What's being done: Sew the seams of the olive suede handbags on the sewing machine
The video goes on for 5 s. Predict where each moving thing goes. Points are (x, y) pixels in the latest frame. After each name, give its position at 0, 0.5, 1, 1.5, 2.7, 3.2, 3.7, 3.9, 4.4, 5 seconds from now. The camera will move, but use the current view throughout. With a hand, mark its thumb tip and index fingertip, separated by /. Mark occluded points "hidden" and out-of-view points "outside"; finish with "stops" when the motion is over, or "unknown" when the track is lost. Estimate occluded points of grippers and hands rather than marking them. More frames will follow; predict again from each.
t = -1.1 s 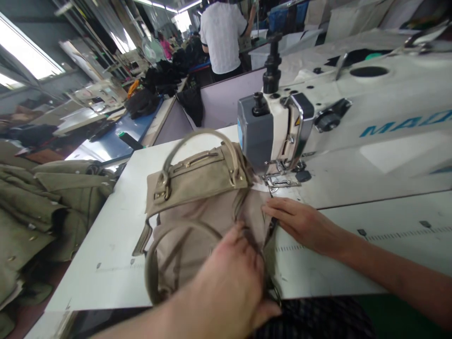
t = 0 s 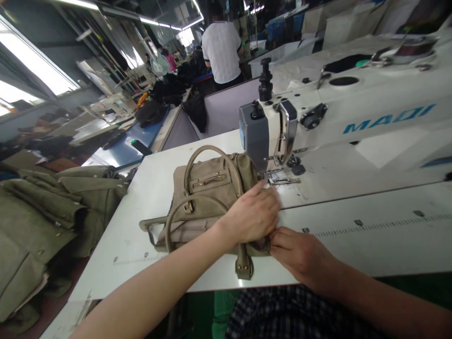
olive suede handbag with beige lining: (212, 202) (210, 205) (213, 208) (215, 214) (215, 207) (214, 197) (211, 182) (208, 177) (213, 173) (151, 269)
left hand: (284, 224)/(282, 208) (263, 201)/(268, 188) (263, 208)/(266, 194) (288, 276)/(260, 248) (266, 253)/(276, 236) (262, 227)/(272, 220) (254, 203)/(266, 197) (248, 195)/(263, 189) (194, 168)/(198, 160) (197, 281)/(207, 236)
right hand: (274, 249)/(273, 263) (278, 250)/(275, 263) (291, 250)/(285, 258) (292, 239)/(280, 238) (307, 251)/(282, 245) (295, 226)/(274, 221) (286, 208)/(267, 198) (287, 207)/(268, 194) (288, 206)/(270, 193) (217, 188)/(207, 187)

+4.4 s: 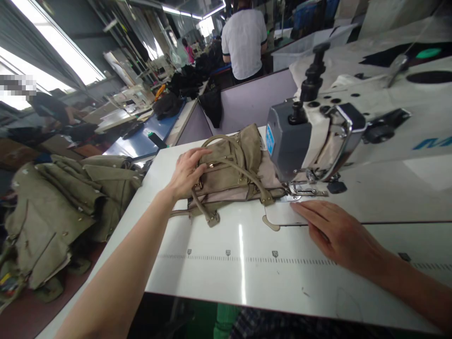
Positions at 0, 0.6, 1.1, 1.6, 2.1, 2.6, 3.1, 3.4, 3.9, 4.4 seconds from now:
olive suede handbag with beige lining: (230, 174) (162, 272) (175, 255) (166, 279) (188, 250) (192, 267) (192, 259) (194, 250) (193, 259) (196, 259)
left hand: (211, 168)/(215, 159) (207, 292)/(220, 246) (226, 265)/(218, 246) (177, 281)/(146, 285) (211, 187)/(203, 194) (179, 182)/(188, 198) (209, 174)/(195, 183) (220, 188)/(227, 182) (244, 199)/(235, 192) (245, 200)/(238, 191)
right hand: (313, 223)/(293, 206) (233, 193)/(222, 190) (284, 294)/(258, 281) (232, 219)/(225, 204) (254, 268)/(236, 266) (258, 252)/(236, 241) (249, 261)/(223, 261) (244, 259)/(222, 260) (234, 268)/(228, 267) (246, 289)/(231, 284)

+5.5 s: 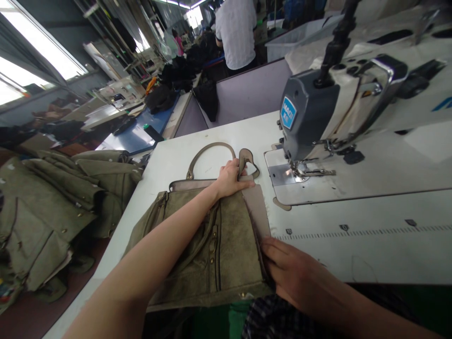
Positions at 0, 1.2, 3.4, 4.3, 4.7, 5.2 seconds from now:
olive suede handbag with beige lining: (208, 247) (246, 221) (252, 230) (256, 228) (255, 229) (250, 233)
left hand: (252, 184)/(246, 173) (286, 170)/(282, 162) (304, 333)/outside (310, 311)/(300, 296) (302, 264)/(302, 279) (286, 236)/(304, 213)
right hand: (267, 275)/(254, 273) (325, 235)/(297, 235) (330, 262)/(296, 251) (335, 264)/(321, 254) (333, 272)/(310, 262) (342, 277)/(311, 265)

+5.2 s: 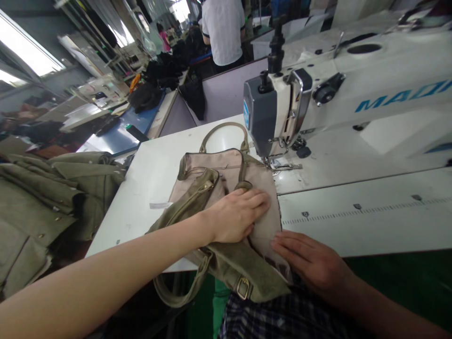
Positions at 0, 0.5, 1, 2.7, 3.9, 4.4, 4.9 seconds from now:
olive suede handbag with beige lining: (222, 224) (224, 225) (230, 232) (223, 219) (220, 219) (219, 207) (215, 200)
left hand: (254, 225)/(271, 204) (252, 228)/(273, 212) (276, 236)/(282, 214) (269, 262)/(272, 258) (247, 205)/(268, 181) (249, 190)/(261, 170) (253, 182)/(260, 166)
right hand: (295, 255)/(273, 248) (297, 263)/(271, 249) (315, 256)/(286, 253) (281, 190)/(266, 194) (288, 226)/(267, 226) (286, 209)/(269, 209) (287, 202)/(269, 200)

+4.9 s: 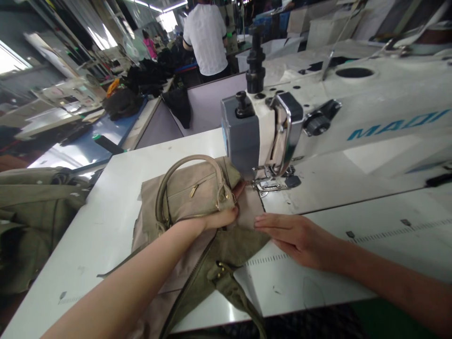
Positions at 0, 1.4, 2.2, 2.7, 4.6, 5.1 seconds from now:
olive suede handbag with beige lining: (194, 235) (197, 231) (198, 225) (199, 214) (179, 194) (170, 218)
left hand: (239, 207)/(247, 188) (252, 270)/(260, 245) (241, 274)/(262, 244) (252, 254)/(267, 238) (161, 244)/(189, 208) (139, 275)/(173, 235)
right hand: (277, 237)/(257, 234) (283, 255)/(265, 248) (286, 261)/(269, 255) (296, 248)/(266, 240) unknown

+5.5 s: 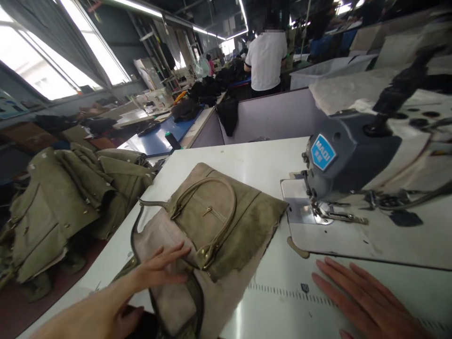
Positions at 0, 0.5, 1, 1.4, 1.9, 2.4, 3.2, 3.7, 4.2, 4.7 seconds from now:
olive suede handbag with beige lining: (216, 225) (204, 245) (202, 270) (182, 294) (193, 305) (259, 299) (257, 272) (249, 268) (253, 275) (256, 246)

